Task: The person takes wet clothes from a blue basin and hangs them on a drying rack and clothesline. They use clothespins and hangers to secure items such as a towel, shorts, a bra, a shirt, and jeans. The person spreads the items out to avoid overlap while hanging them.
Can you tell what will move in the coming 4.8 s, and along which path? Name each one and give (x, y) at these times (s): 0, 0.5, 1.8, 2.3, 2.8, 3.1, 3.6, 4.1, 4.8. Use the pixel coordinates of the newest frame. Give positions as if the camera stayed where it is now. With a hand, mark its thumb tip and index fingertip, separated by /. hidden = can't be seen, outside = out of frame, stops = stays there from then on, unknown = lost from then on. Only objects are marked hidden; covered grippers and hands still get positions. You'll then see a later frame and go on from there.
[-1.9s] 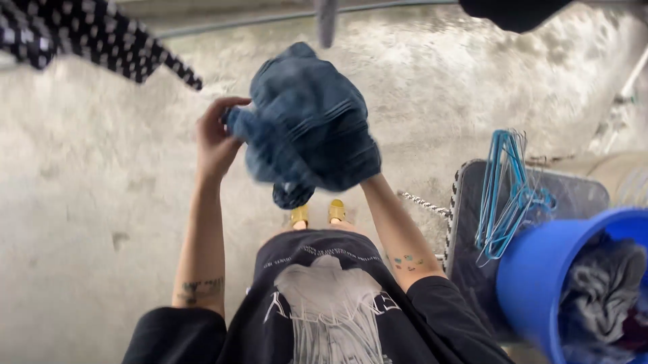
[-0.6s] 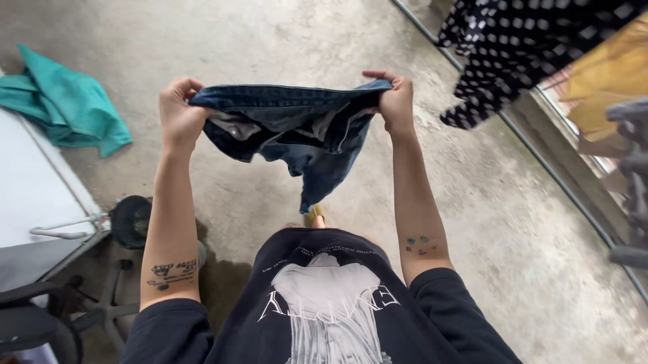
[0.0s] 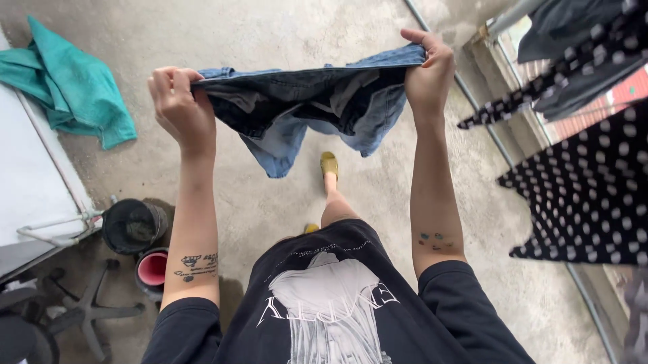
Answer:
blue jeans: (309, 106) (334, 20) outside outside outside outside outside (413, 169) outside
left hand: (186, 86)/(197, 80) outside outside outside unknown
right hand: (412, 60)/(402, 31) outside outside outside outside (457, 0)/outside (514, 41)/(541, 17) (470, 320)/(505, 312) outside

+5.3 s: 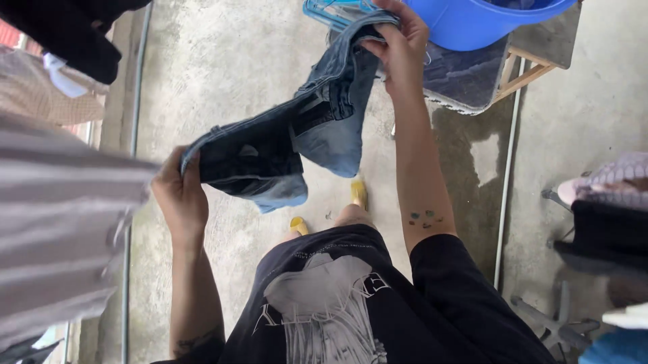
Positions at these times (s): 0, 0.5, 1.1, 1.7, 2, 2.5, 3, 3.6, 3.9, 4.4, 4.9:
blue jeans: (299, 136) (327, 47) (299, 34) (297, 16) (291, 20) (279, 23) (286, 18) (287, 12) (277, 12) (259, 17) (268, 6)
bunch of blue and silver hangers: (339, 10) (339, 10) (350, 25) (351, 39) (348, 38) (356, 22) (356, 23) (354, 21) (351, 23) (357, 38) (363, 57)
black hanger: hidden hidden hidden hidden hidden hidden hidden hidden (372, 12) (390, 43) (389, 74)
left hand: (193, 153)/(206, 160) (292, 52)/(279, 61) (245, 22)/(248, 62) (252, 2)/(253, 43) (245, 8)/(245, 52) (232, 9)/(233, 55) (242, 6)/(246, 50) (240, 4)/(246, 50) outside/(234, 51) outside/(211, 50) outside/(206, 34)
right hand: (375, 26)/(375, 5) (373, 16)/(364, 13) (383, 19)/(386, 14) (370, 63)/(372, 39) (375, 60)/(375, 45) (402, 21)/(402, 6) (391, 20)/outside (386, 27)/(386, 7) (395, 24)/(390, 13) (422, 52)/(420, 47) (423, 80)/(421, 75)

